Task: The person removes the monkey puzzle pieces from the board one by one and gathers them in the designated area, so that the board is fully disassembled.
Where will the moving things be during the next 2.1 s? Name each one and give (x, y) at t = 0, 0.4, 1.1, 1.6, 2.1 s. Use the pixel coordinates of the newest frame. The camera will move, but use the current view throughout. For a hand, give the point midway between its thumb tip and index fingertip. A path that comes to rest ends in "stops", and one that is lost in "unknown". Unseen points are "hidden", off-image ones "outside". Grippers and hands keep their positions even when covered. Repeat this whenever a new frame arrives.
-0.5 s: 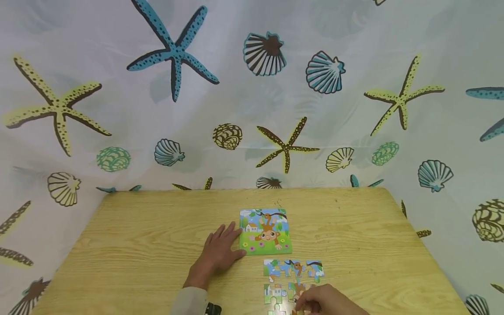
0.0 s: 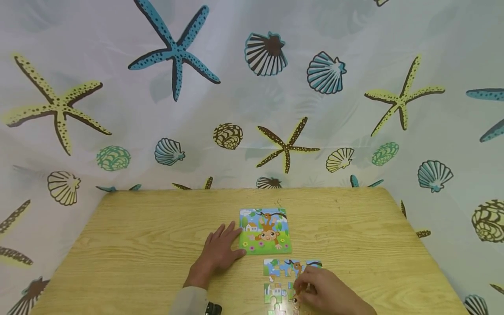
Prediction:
green corner jigsaw piece: (283, 246) (282, 245) (281, 240) (294, 247) hidden
right hand: (278, 279) (264, 238) (260, 231) (275, 237) unknown

